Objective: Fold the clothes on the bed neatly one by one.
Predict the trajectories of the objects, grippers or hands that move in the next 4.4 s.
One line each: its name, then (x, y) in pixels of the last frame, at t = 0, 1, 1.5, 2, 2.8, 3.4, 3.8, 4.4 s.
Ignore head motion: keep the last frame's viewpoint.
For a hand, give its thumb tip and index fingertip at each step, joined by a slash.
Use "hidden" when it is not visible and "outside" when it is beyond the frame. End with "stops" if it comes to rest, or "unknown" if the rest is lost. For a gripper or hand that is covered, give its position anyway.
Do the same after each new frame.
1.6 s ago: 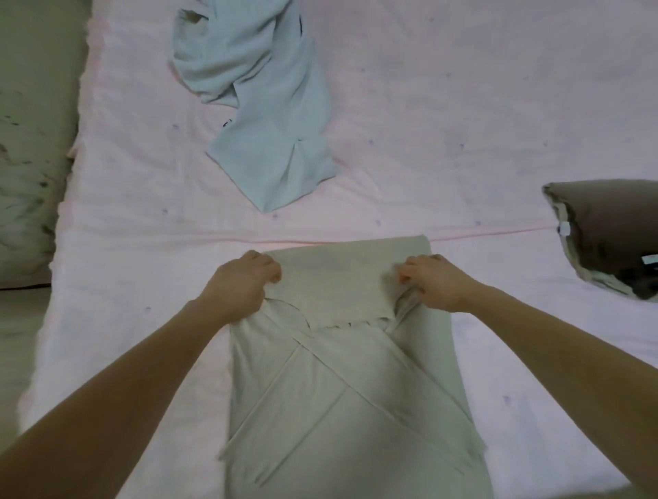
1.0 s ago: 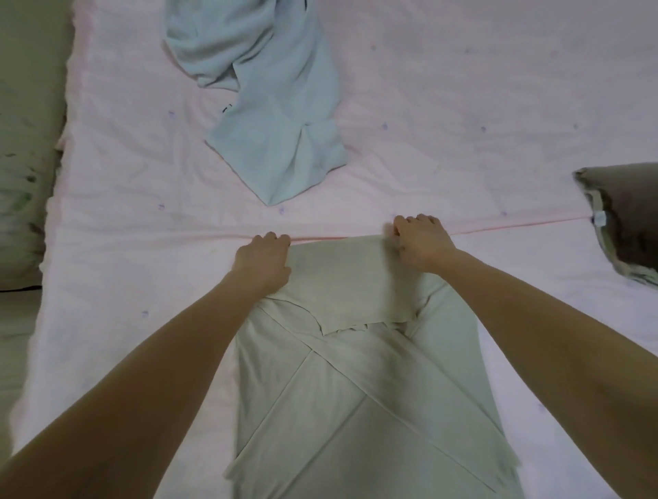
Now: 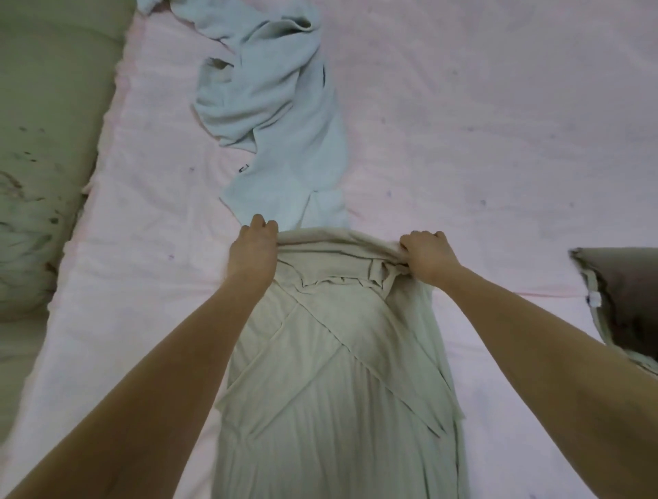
pale gray-green long-sleeved shirt: (339, 370) (337, 351) (322, 354) (322, 366) (337, 404) (306, 390) (312, 390) (520, 325)
left hand: (257, 243)/(266, 235) (232, 497)/(247, 494) outside outside/(412, 490) (378, 348)/(379, 332) (265, 422)/(215, 410) (262, 429)/(258, 399) outside/(638, 278)
right hand: (409, 255)/(406, 249) outside/(439, 483) (461, 484)/(472, 477) (489, 476)/(491, 462) (478, 369)/(480, 372) (354, 404)/(359, 396) (334, 406)/(341, 411) outside

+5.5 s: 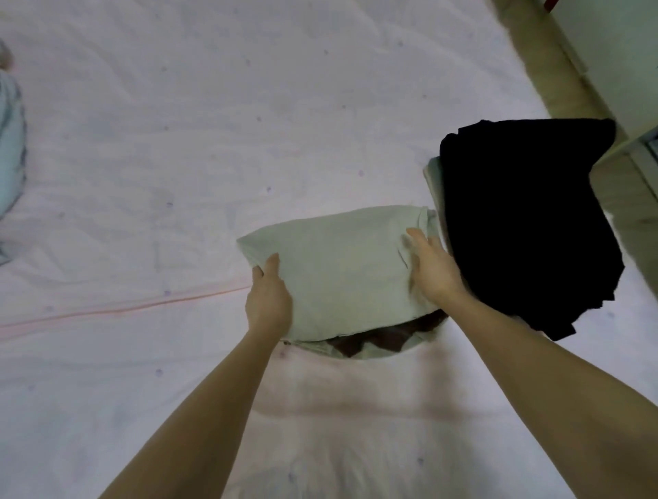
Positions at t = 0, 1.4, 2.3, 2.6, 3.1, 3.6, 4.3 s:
pale gray-green long-sleeved shirt: (344, 276) (353, 291) (391, 257) stops
light blue hoodie with sunflower print: (10, 144) (10, 144) (10, 144) (10, 144) (9, 143) outside (19, 459)
left hand: (277, 280)/(272, 252) (346, 253)/(340, 230) (104, 284)/(104, 275) outside outside outside unknown
right hand: (419, 260)/(408, 230) (368, 250)/(370, 225) (182, 265)/(194, 262) outside outside outside unknown

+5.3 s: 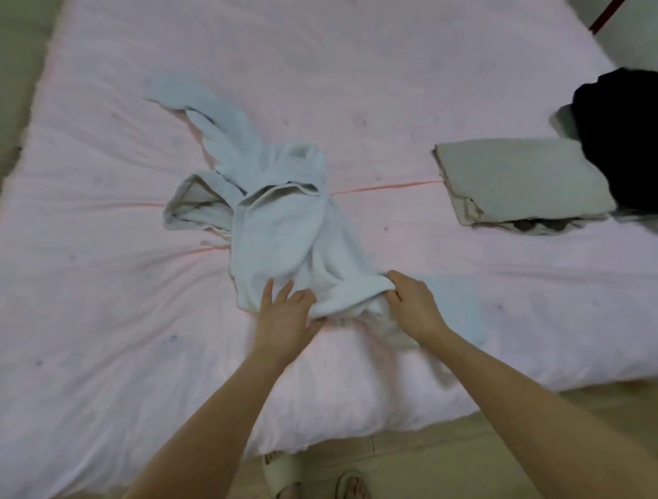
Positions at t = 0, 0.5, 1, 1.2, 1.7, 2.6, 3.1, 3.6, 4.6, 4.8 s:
light blue hoodie with sunflower print: (293, 242) (399, 195) outside outside (287, 221) (85, 222) (110, 239) (84, 270) (53, 314) (16, 328)
left hand: (322, 325)/(308, 307) outside unknown
right hand: (387, 283)/(388, 291) (605, 63)/(607, 60) unknown

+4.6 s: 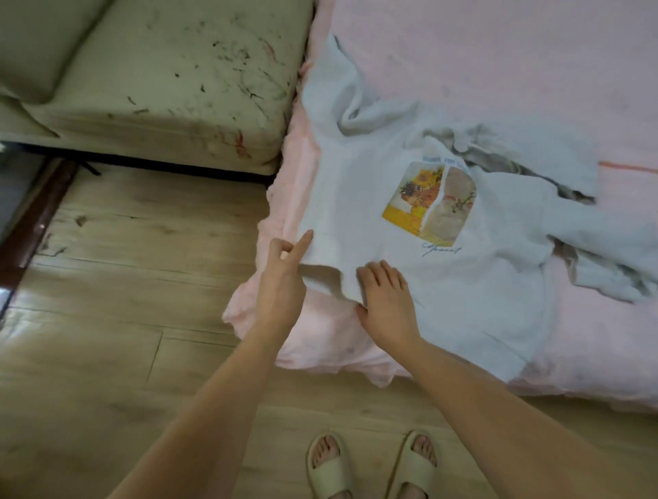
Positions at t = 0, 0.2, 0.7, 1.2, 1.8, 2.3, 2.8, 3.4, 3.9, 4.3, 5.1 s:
light blue hoodie with sunflower print: (432, 211) (413, 215) (415, 221) (435, 221) (446, 227) (476, 198) (539, 190) (466, 224) (451, 176) (428, 201) (431, 206)
left hand: (286, 270)/(307, 234) (266, 279)/(279, 240) (330, 318)/(355, 284) (436, 355)/(470, 309) (520, 308)/(505, 287) (602, 249)/(606, 209) outside/(651, 231) (516, 177)/(519, 134) (487, 43)/(485, 48) (425, 107)/(418, 114) (411, 122)/(404, 120)
right hand: (364, 316)/(364, 285) (331, 314)/(339, 296) (414, 342)/(420, 318) (505, 332)/(505, 341) (606, 329)/(612, 322) (656, 261)/(642, 279) outside (569, 186)/(583, 188) (563, 31)/(571, 20) (499, 154)/(503, 159) (527, 161)/(529, 163)

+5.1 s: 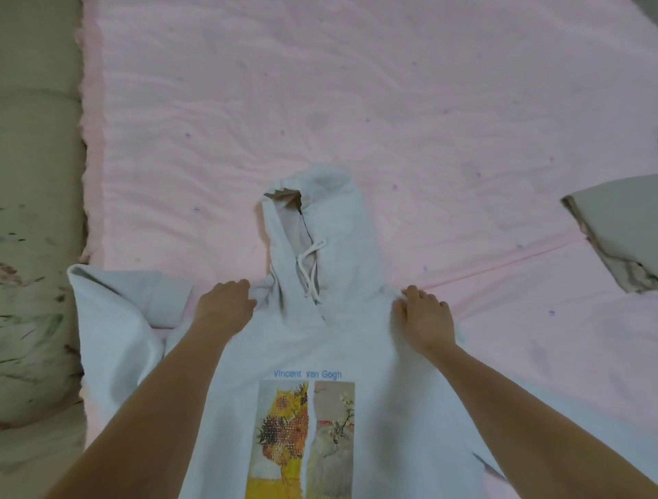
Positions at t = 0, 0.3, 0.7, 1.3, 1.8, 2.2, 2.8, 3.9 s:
light blue hoodie with sunflower print: (308, 417) (308, 421) (307, 416) (309, 364) (312, 365) (308, 395) (307, 461) outside
left hand: (251, 296)/(244, 289) (247, 289)/(235, 289) (217, 285)/(214, 280) (267, 218)/(278, 199) (297, 206)/(282, 194) (291, 232)/(290, 230) (265, 374)/(285, 350) (654, 490)/(608, 431)
right hand: (402, 301)/(407, 295) (406, 295)/(407, 297) (345, 255)/(353, 244) (344, 214)/(342, 202) (378, 224)/(380, 237) (376, 237)/(379, 229) (392, 397)/(365, 378) outside

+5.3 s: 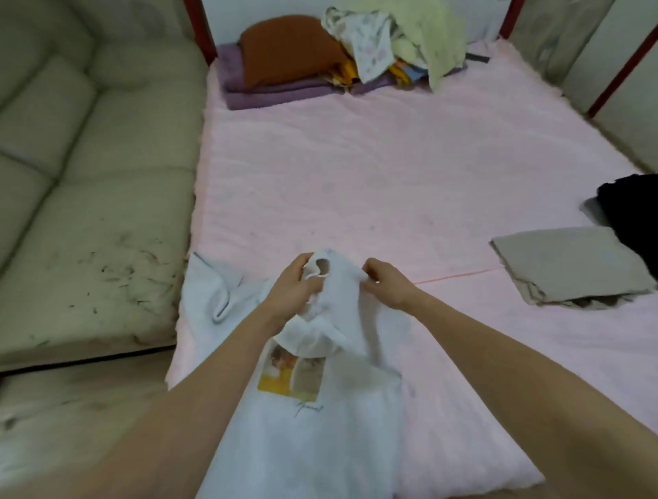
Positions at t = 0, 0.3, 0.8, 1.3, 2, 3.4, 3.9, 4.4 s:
light blue hoodie with sunflower print: (303, 370) (276, 365) (268, 365) (249, 358) (186, 305) (295, 377) (295, 383) (288, 368)
left hand: (323, 281)/(326, 263) (230, 297)/(229, 300) (203, 301)/(196, 301) (165, 277)/(186, 291) (111, 221)/(107, 213) (338, 342)/(356, 312) (294, 317)/(298, 304) (280, 296)/(274, 298)
right hand: (365, 286)/(368, 283) (298, 284)/(301, 285) (253, 284)/(258, 282) (194, 253)/(202, 268) (100, 172)/(110, 196) (392, 330)/(386, 314) (347, 324)/(352, 326) (348, 306)/(346, 303)

